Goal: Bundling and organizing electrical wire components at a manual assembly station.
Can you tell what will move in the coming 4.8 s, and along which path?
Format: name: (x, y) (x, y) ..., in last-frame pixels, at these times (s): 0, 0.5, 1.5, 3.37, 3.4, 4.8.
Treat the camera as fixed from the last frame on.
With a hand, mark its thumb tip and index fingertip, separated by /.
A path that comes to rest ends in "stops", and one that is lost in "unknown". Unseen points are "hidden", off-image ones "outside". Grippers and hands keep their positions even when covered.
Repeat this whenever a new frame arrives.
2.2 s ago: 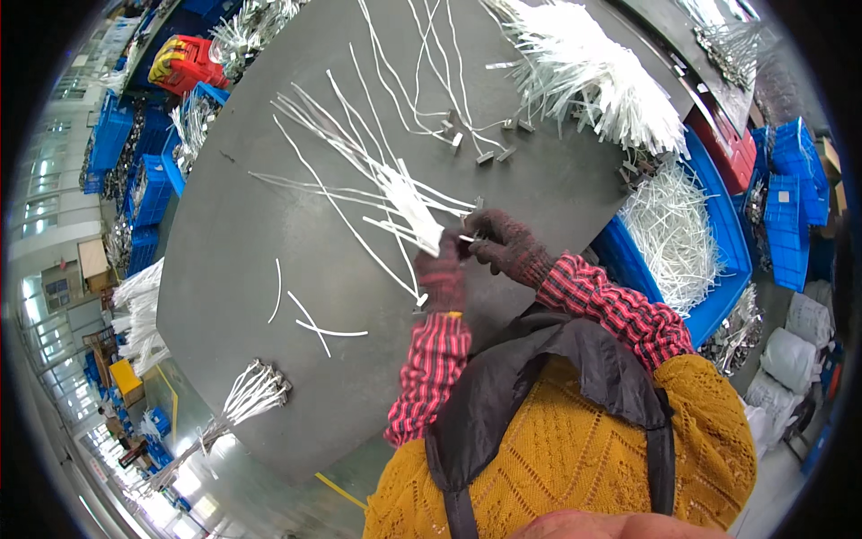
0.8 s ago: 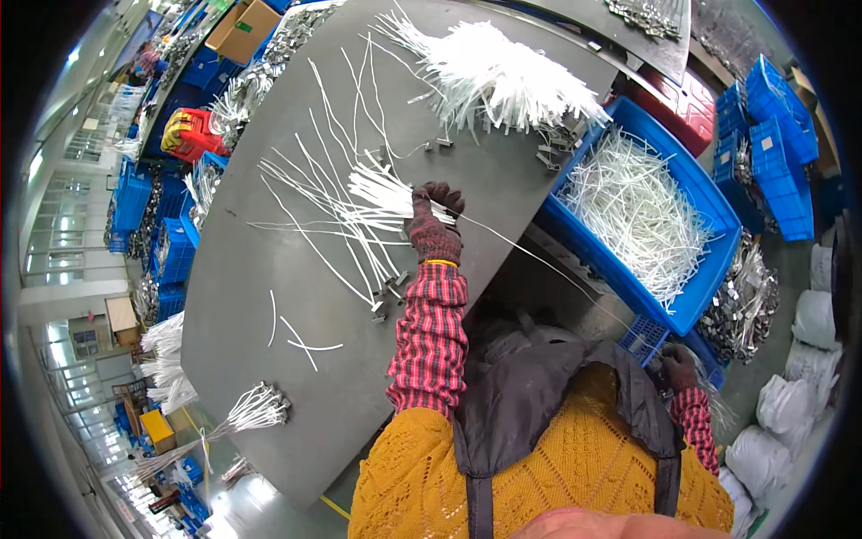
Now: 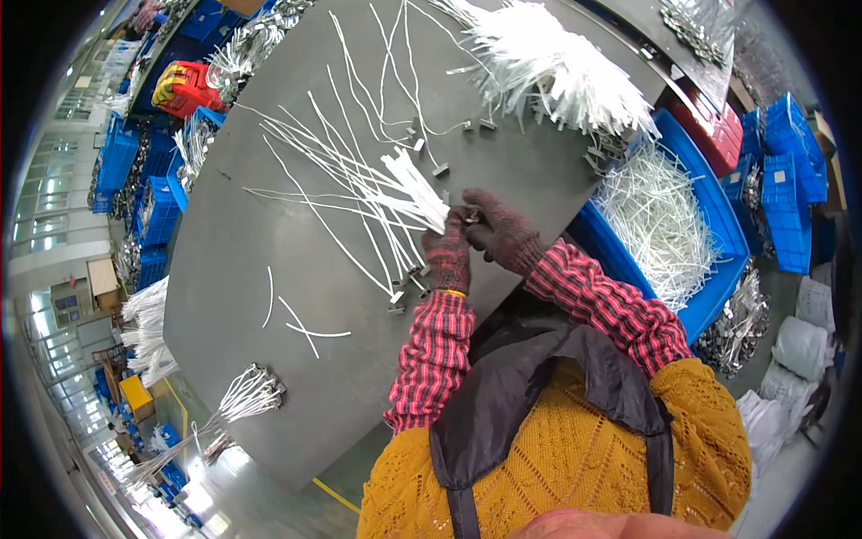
handful of short white sleeves: (422, 195) (355, 236) (426, 195) (407, 202) (414, 197) (395, 198)
white wire with metal connector: (414, 74) (423, 100) (590, 292) hidden hidden hidden
white wire with metal connector: hidden hidden hidden (546, 278) (555, 282) (352, 155)
left hand: (454, 214)/(460, 218) (392, 233)/(402, 233) (457, 195)/(470, 192) (444, 195)/(455, 199) (446, 194)/(457, 195) (421, 221)/(423, 229)
right hand: (472, 230)/(469, 199) (462, 200)/(453, 193) (671, 364)/(670, 351) (629, 336)/(627, 326) (640, 342)/(638, 334) (451, 222)/(447, 186)

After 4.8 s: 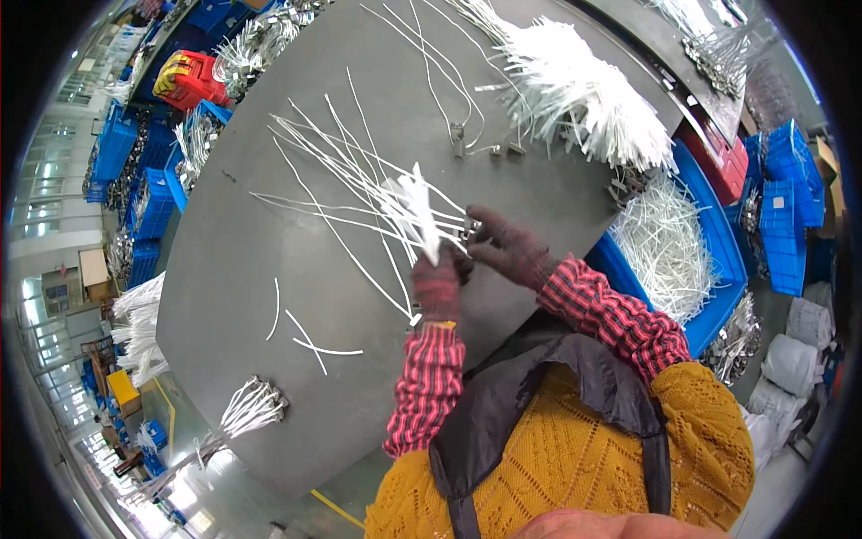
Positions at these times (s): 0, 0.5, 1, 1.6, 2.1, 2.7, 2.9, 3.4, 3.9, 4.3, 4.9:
handful of short white sleeves: (419, 216) (358, 264) (400, 265) (487, 218) (530, 242) (439, 241) (431, 238) (468, 252) (379, 256) (450, 210) (494, 221)
white wire with metal connector: (457, 73) (448, 77) (461, 82) (474, 168) (545, 185) (598, 315) (596, 313) (429, 196) hidden hidden hidden
white wire with metal connector: (482, 54) (482, 54) (482, 54) (482, 54) (482, 54) (482, 54) (482, 54) (482, 54) (498, 49) (502, 134) (604, 306)
left hand: (446, 242)/(446, 250) (394, 262)/(408, 253) (442, 266)/(450, 261) (516, 235)/(527, 240) (562, 265)/(564, 270) (468, 230)/(482, 220) (463, 227)/(475, 219) (514, 254)/(521, 255) (412, 264)/(423, 264) (487, 223)/(499, 229) (521, 223)/(534, 220)
right hand: (478, 246)/(475, 208) (470, 161)/(473, 160) (461, 177)/(465, 163) (532, 313)/(525, 302) (572, 344)/(565, 334) (669, 378)/(669, 366) (669, 377)/(670, 365) (532, 286)/(536, 248) (530, 160)/(524, 142) (532, 259)/(523, 247) (653, 366)/(651, 356)

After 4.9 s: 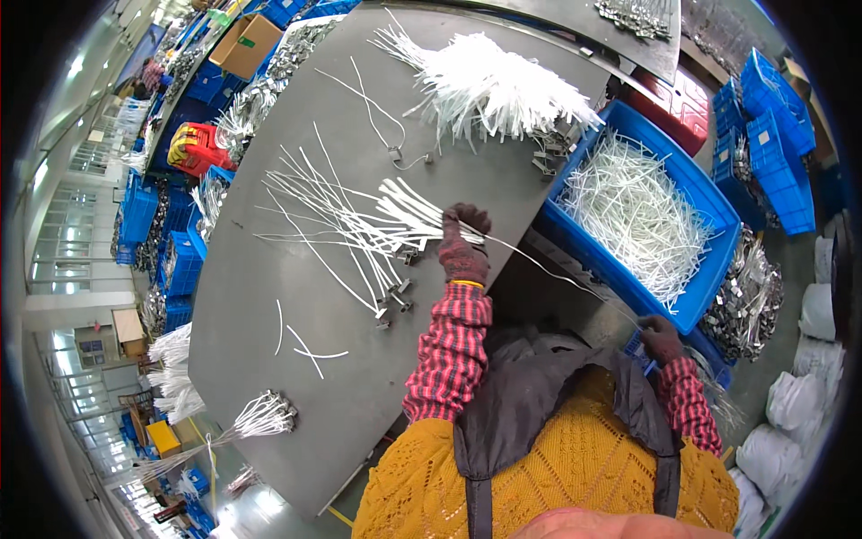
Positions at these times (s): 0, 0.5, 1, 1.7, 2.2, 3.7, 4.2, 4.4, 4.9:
handful of short white sleeves: (423, 216) (383, 218) (381, 229) (367, 232) (363, 232) (406, 239) (325, 280) (318, 300) (359, 232)
white wire with metal connector: (555, 274) (547, 268) (544, 272) (530, 268) (532, 273) (361, 219) hidden hidden hidden
white wire with metal connector: (369, 116) (369, 116) (369, 116) (369, 116) (369, 116) (369, 116) (369, 116) (367, 130) (385, 208)
left hand: (447, 212)/(461, 207) (405, 209)/(419, 201) (405, 218)/(417, 212) (389, 222)/(402, 216) (390, 221)/(405, 217) (445, 243)/(454, 239) (358, 282)/(367, 282) (343, 289)/(354, 280) (390, 218)/(400, 216)
right hand: (645, 333)/(641, 323) (676, 347)/(674, 336) (667, 347)/(664, 338) (656, 336)/(654, 328) (666, 341)/(663, 332) (479, 271)/(479, 231) (431, 176)/(426, 158) (429, 175)/(422, 163) (472, 282)/(468, 271)

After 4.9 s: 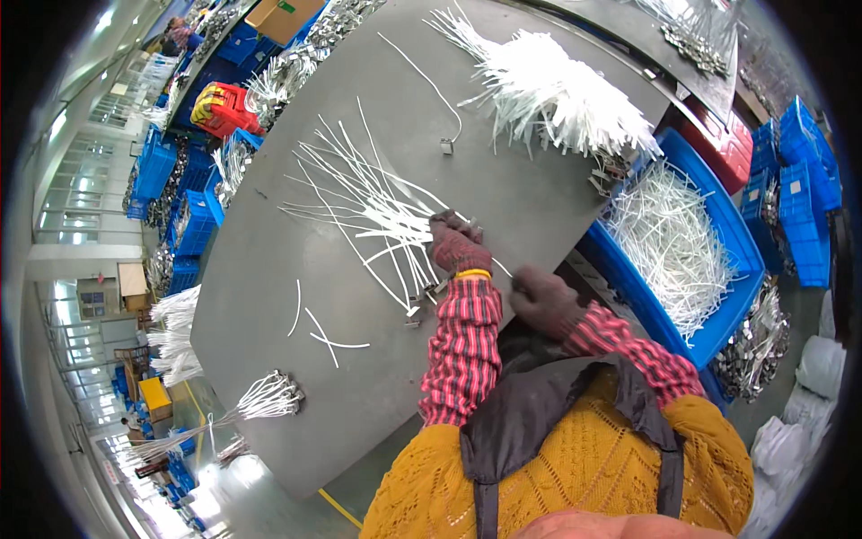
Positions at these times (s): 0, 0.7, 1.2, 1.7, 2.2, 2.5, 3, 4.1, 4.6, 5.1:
handful of short white sleeves: (403, 224) (404, 227) (463, 229) (366, 254) (449, 214) (502, 218) (436, 250) (465, 237) (352, 277) (380, 277)
large bundle of white sleeves: (563, 94) (563, 94) (563, 94) (563, 94) (563, 94) (563, 94) (563, 94) (563, 94) (540, 87) (580, 40)
white wire with metal connector: (438, 205) (573, 291) (393, 165) hidden hidden hidden hidden hidden hidden hidden
white wire with metal connector: (428, 81) (428, 81) (428, 81) (440, 74) (423, 164) (461, 144) (587, 298) (406, 184) hidden hidden
left hand: (438, 214)/(449, 214) (434, 211)/(447, 206) (498, 238)/(508, 240) (395, 256)/(407, 258) (493, 253)/(493, 234) (545, 245)/(549, 240) (467, 236)/(482, 225) (505, 253)/(513, 253) (385, 282)/(395, 287) (399, 262)/(412, 255)
right hand: (519, 297)/(516, 285) (675, 372)/(674, 366) (512, 253)/(517, 231) (450, 150)/(458, 136) (487, 263)/(484, 262) (551, 302)/(544, 286) (691, 375)/(689, 366) (510, 275)/(505, 244) (570, 99)/(591, 57) (630, 38)/(629, 21)

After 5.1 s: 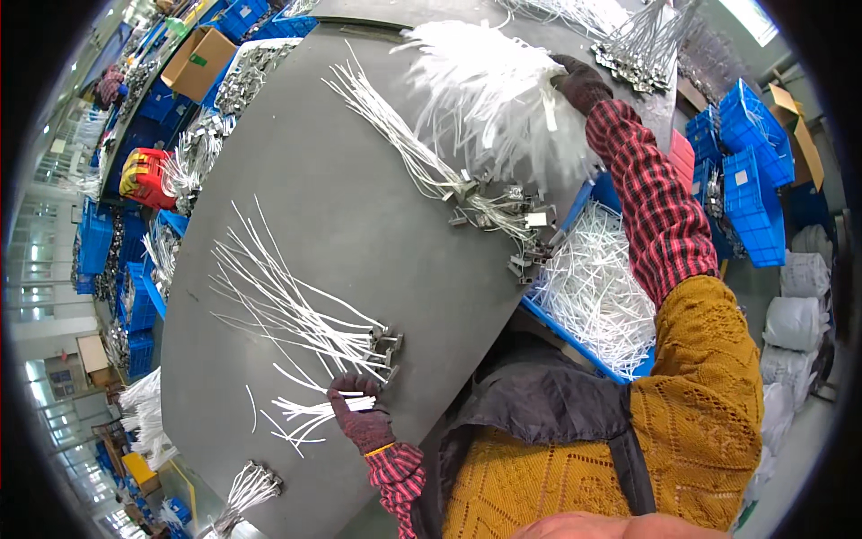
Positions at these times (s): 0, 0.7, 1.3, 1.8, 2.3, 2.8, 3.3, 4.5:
handful of short white sleeves: (317, 407) (412, 390) (396, 364) (406, 281) (430, 345) (434, 309) (405, 360) (361, 378)
large bundle of white sleeves: (492, 84) (520, 126) stops
white wire with metal connector: hidden hidden (431, 262) (462, 327) (457, 308) (550, 378) (554, 384) (310, 354)
bunch of white wires with metal connectors: (438, 175) (438, 175) (438, 175) (423, 219) stops
left hand: (329, 391)/(340, 378) (457, 395)/(461, 386) (424, 374)/(440, 370) (445, 290)/(451, 291) (485, 345)/(479, 340) (472, 302)/(481, 305) (442, 339)/(450, 331) (393, 370)/(407, 365)
right hand: (551, 79)/(550, 55) (485, 228)/(482, 212) (480, 315)/(494, 296) (505, 374)/(505, 367) (511, 390)/(510, 381) (606, 443)/(604, 437) (640, 440)/(637, 437) (435, 398)/(437, 356)

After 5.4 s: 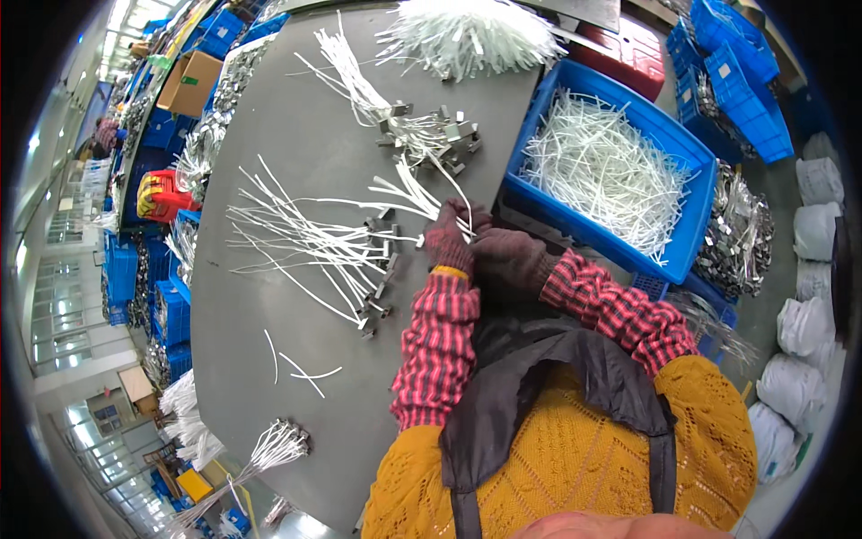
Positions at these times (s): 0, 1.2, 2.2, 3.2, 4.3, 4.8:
handful of short white sleeves: (415, 199) (332, 265) (360, 278) (309, 341) stops
white wire with metal connector: (434, 162) (527, 255) (318, 262) (323, 233) hidden hidden
left hand: (459, 208)/(464, 206) (351, 240)/(369, 224) (404, 265)/(411, 259) (318, 285)/(306, 277) (314, 334)/(321, 331) (343, 329)/(346, 333)
right hand: (480, 273)/(466, 267) (670, 290)/(670, 284) (429, 279)/(423, 239) (420, 250)/(411, 232) (352, 205)/(352, 188) (349, 196)/(356, 185)

